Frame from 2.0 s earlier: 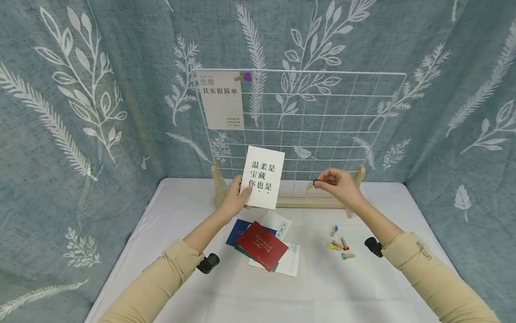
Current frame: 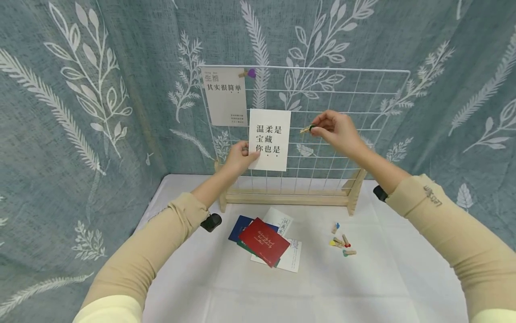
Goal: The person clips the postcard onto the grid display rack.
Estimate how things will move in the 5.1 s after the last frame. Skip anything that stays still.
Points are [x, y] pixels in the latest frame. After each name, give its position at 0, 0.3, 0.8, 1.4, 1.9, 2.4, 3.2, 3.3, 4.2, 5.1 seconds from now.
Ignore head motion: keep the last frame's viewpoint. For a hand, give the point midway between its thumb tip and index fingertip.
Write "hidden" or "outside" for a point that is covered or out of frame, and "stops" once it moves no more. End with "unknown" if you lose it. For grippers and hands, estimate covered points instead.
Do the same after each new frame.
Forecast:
white postcard with three rows of large Chinese characters: [269, 140] [269, 136] [271, 128] [272, 119] [274, 113] stops
wooden clip with green heart: [308, 128] [307, 119] [309, 102] [308, 87] [306, 81] [299, 81] [293, 81] stops
left hand: [248, 151] [249, 147] [250, 141] [252, 133] [253, 127] stops
right hand: [301, 131] [301, 119] [302, 102] [301, 86] [300, 80] [292, 79] [286, 79] stops

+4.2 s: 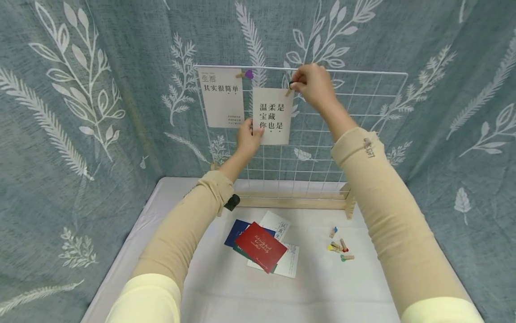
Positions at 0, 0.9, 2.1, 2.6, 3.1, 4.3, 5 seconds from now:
left hand: [252, 127] [252, 130] [244, 147] [240, 156] [247, 173] [244, 211] [244, 222]
right hand: [281, 86] [281, 87] [283, 88] [288, 85] [292, 93] [297, 138] [304, 164]

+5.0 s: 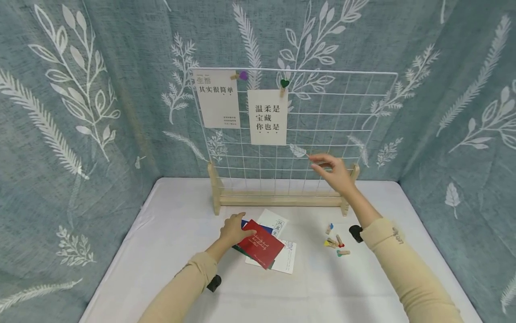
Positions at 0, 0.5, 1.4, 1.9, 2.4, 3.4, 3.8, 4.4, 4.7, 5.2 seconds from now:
red postcard with script lettering: [260, 244] [260, 244] [260, 244] [260, 244] [260, 243] [257, 242] [262, 245] [266, 244] [268, 240] [270, 236]
left hand: [240, 220] [240, 226] [238, 238] [239, 239] [239, 238] [234, 234] [238, 235] [240, 237] [242, 235] [242, 232]
right hand: [299, 162] [301, 177] [313, 197] [321, 203] [322, 208] [326, 223] [330, 230] [328, 235] stops

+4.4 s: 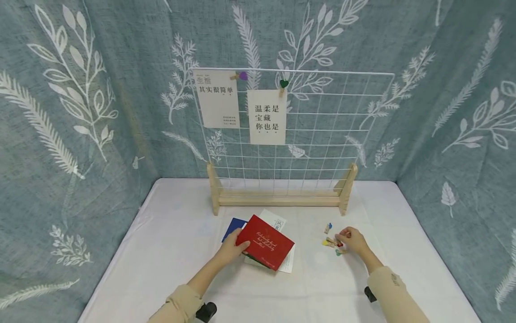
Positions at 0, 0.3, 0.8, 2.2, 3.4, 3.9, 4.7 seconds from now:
red postcard with script lettering: [265, 242] [267, 238] [269, 234] [271, 219] [275, 214] [276, 215] [279, 212]
wooden clip with red heart: [339, 241] [338, 242] [338, 241] [343, 237] [328, 202] [324, 199] [332, 193]
left hand: [239, 236] [241, 234] [242, 231] [244, 215] [247, 211] [248, 211] [252, 209]
right hand: [327, 233] [327, 234] [324, 233] [327, 230] [314, 198] [309, 195] [318, 191]

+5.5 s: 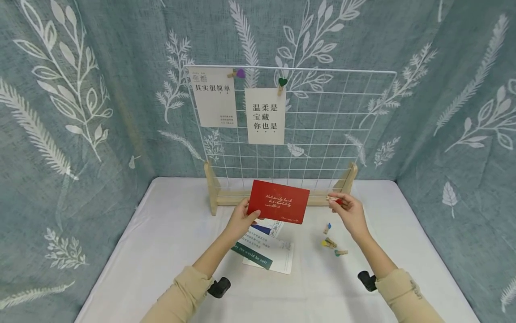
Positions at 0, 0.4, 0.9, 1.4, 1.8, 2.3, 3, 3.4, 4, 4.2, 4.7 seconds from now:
red postcard with script lettering: [278, 201] [277, 194] [286, 188] [286, 183] [290, 181] [293, 170] [301, 153] [301, 150] [312, 141] [313, 137] [315, 129]
wooden clip with red heart: [335, 200] [332, 197] [334, 196] [333, 192] [332, 183] [337, 167] [340, 156] [340, 153] [346, 141] [349, 133] [355, 116]
left hand: [249, 205] [249, 199] [253, 195] [254, 191] [255, 185] [256, 175] [263, 159] [264, 155] [273, 147] [275, 144] [278, 138]
right hand: [316, 197] [317, 197] [320, 194] [322, 192] [323, 182] [328, 168] [329, 154] [329, 152] [337, 141] [339, 135] [345, 116]

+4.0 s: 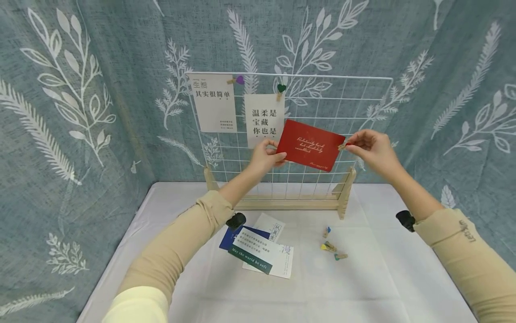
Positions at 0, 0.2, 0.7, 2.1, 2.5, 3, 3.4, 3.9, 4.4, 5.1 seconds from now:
red postcard with script lettering: [310, 145] [312, 142] [314, 134] [319, 115] stops
wooden clip with red heart: [343, 145] [346, 138] [352, 121] [349, 93] [348, 91] stops
left hand: [272, 152] [274, 149] [277, 143] [285, 129] [286, 129] [287, 128] [287, 126] [284, 127] [285, 127] [285, 134]
right hand: [335, 146] [337, 139] [342, 121] [340, 92] [339, 90] [337, 90] stops

